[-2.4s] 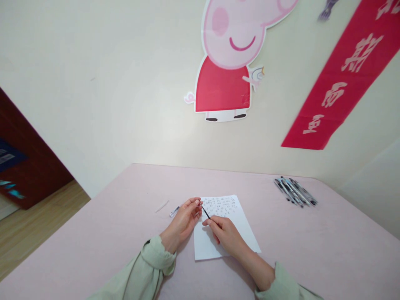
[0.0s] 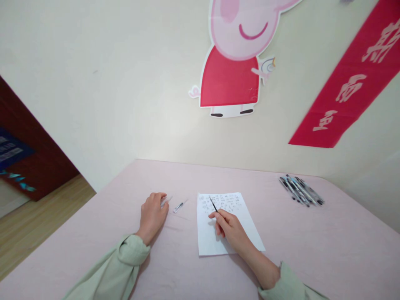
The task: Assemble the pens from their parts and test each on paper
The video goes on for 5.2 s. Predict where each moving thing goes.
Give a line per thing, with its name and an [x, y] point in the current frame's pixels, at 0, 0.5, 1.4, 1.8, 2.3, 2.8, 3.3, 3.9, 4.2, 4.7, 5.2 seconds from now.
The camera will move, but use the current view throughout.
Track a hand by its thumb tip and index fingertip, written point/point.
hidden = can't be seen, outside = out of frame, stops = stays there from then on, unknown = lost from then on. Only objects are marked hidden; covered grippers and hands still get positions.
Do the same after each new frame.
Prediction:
black ink refill: [215, 208] [215, 208] [216, 209] [217, 212] [215, 214] [213, 208] [209, 210] [175, 190] [167, 189] [167, 189] [171, 192]
clear front pen barrel: [166, 201] [166, 200] [197, 201] [200, 204] [206, 210] [204, 206] [205, 208] [172, 187] [164, 187] [164, 187] [169, 189]
clear rear pen barrel: [181, 206] [181, 206] [181, 206] [181, 206] [181, 206] [181, 206] [181, 206] [181, 206] [181, 206] [183, 197] [208, 206]
left hand: [164, 202]/[165, 197] [166, 199]/[167, 198] [198, 200]/[195, 202] [202, 203]/[199, 204] [209, 208]/[205, 210] [205, 205]/[201, 207] [208, 207]/[205, 209] [177, 186]/[177, 188] [169, 185]/[168, 189] [168, 185]/[168, 189] [174, 188]/[173, 193]
right hand: [215, 213]/[210, 220] [215, 213]/[210, 220] [220, 215]/[214, 216] [218, 217]/[212, 217] [219, 218]/[211, 215] [224, 213]/[224, 211] [219, 214]/[221, 218] [221, 216]/[216, 215] [194, 211]/[186, 209] [188, 195]/[190, 194] [211, 201]/[211, 199]

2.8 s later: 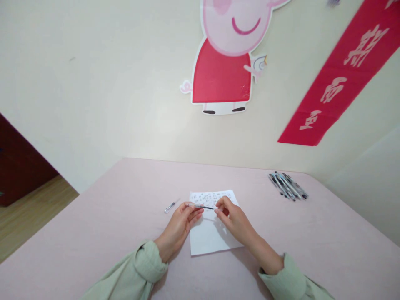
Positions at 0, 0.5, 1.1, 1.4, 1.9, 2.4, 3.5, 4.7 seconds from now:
black ink refill: [206, 208] [201, 210] [166, 190] [157, 190] [157, 190] [162, 192] hidden [173, 198]
clear front pen barrel: [196, 206] [197, 208] [162, 187] [154, 187] [154, 187] [160, 189] [174, 190] [174, 194]
clear rear pen barrel: [172, 205] [172, 205] [172, 205] [172, 205] [174, 198] [200, 206] [207, 203] [202, 200]
small black pen plunger: hidden hidden hidden hidden [175, 204] [177, 203] [179, 200] [193, 204]
left hand: [197, 204]/[193, 207] [200, 207]/[198, 209] [168, 186]/[168, 188] [160, 185]/[159, 189] [159, 185]/[159, 189] [166, 188]/[164, 193] [178, 202]/[180, 203] [191, 208]/[192, 209]
right hand: [216, 211]/[216, 209] [211, 213]/[213, 217] [213, 214]/[209, 214] [186, 211]/[178, 209] [180, 194]/[182, 194] [204, 200]/[204, 198] [207, 200]/[206, 191] [206, 195]/[210, 198]

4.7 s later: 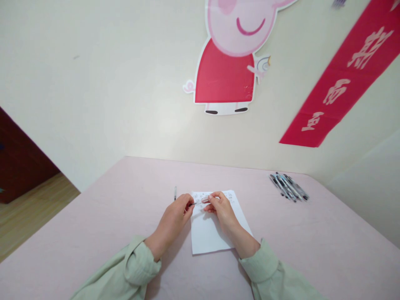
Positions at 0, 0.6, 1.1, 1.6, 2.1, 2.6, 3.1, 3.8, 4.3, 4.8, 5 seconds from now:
clear rear pen barrel: [205, 200] [205, 199] [203, 200] [199, 198] [198, 200] [198, 201] [197, 200] [199, 200] [194, 202] [195, 203] [198, 200]
small black pen plunger: [194, 203] [196, 203] [204, 201] [199, 199] [198, 200] [198, 201] [197, 201] hidden hidden hidden hidden
left hand: [193, 207]/[193, 208] [195, 206]/[190, 210] [195, 204]/[195, 199] [189, 193]/[188, 193] [188, 194]/[189, 192] [191, 195]/[192, 194] [191, 194]/[191, 196] [173, 193]/[169, 199] [174, 194]/[171, 194] [176, 186]/[175, 190] [173, 188]/[172, 189]
right hand: [208, 195]/[212, 197] [207, 196]/[209, 200] [205, 197]/[207, 202] [206, 196]/[203, 200] [203, 199]/[201, 207] [201, 203]/[202, 208] [200, 203]/[200, 209] [200, 206]/[200, 206] [198, 210]/[197, 211] [200, 208]/[197, 210] [202, 205]/[200, 207]

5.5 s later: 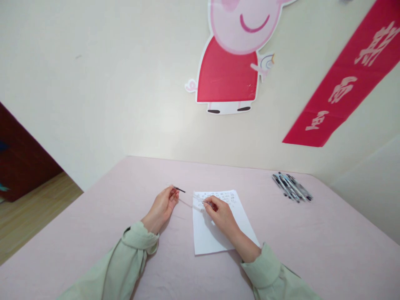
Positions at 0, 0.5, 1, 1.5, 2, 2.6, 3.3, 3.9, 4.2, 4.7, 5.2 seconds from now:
black ink refill: [179, 189] [190, 195] [192, 196] [193, 197] [193, 196] hidden hidden hidden hidden hidden hidden
clear front pen barrel: [176, 187] [186, 192] [188, 194] [189, 195] [190, 195] [190, 196] [190, 196] [190, 196] [191, 193] stops
left hand: [173, 187]/[173, 188] [191, 194]/[189, 195] [187, 191]/[190, 193] [184, 192]/[191, 189] [185, 192]/[191, 190] [185, 192]/[192, 190] [184, 192]/[192, 191] [184, 191]/[192, 190] [185, 191]/[187, 191] stops

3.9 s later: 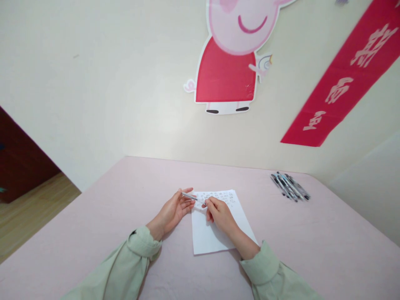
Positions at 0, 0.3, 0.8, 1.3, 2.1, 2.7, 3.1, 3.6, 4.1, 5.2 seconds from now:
left hand: [183, 191]/[191, 190] [184, 191]/[186, 191] [185, 193]/[186, 189] [184, 191]/[184, 189] [184, 191]/[180, 192] [185, 192]/[183, 190] [183, 192]/[182, 191] [184, 193]/[185, 189] stops
right hand: [206, 200]/[203, 209] [207, 200]/[204, 209] [206, 199]/[204, 205] [205, 203]/[204, 208] [203, 205]/[204, 210] [205, 200]/[201, 212] [204, 204]/[203, 209] [203, 203]/[202, 209] [202, 201]/[200, 206] [211, 197]/[205, 192]

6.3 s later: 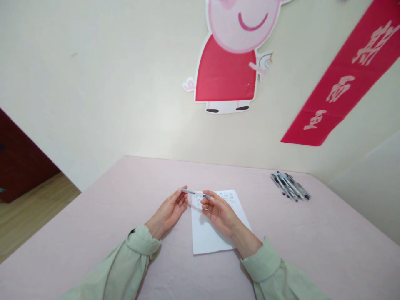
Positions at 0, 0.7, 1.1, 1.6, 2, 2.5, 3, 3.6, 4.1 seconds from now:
clear front pen barrel: [189, 192] [190, 191] [189, 191] [207, 192] [210, 200] [203, 206] stops
clear rear pen barrel: [204, 196] [207, 194] [206, 194] [225, 196] [226, 202] [215, 206] stops
small black pen plunger: hidden hidden hidden [232, 199] [234, 203] [220, 206] stops
left hand: [181, 191]/[184, 188] [181, 192]/[185, 188] [182, 191]/[185, 188] [193, 196]/[198, 195] [191, 205]/[193, 201] [194, 214]/[194, 202] stops
right hand: [210, 199]/[205, 193] [213, 195]/[207, 190] [212, 195]/[207, 190] [217, 191]/[213, 191] [209, 198]/[210, 199] [199, 207]/[200, 208] stops

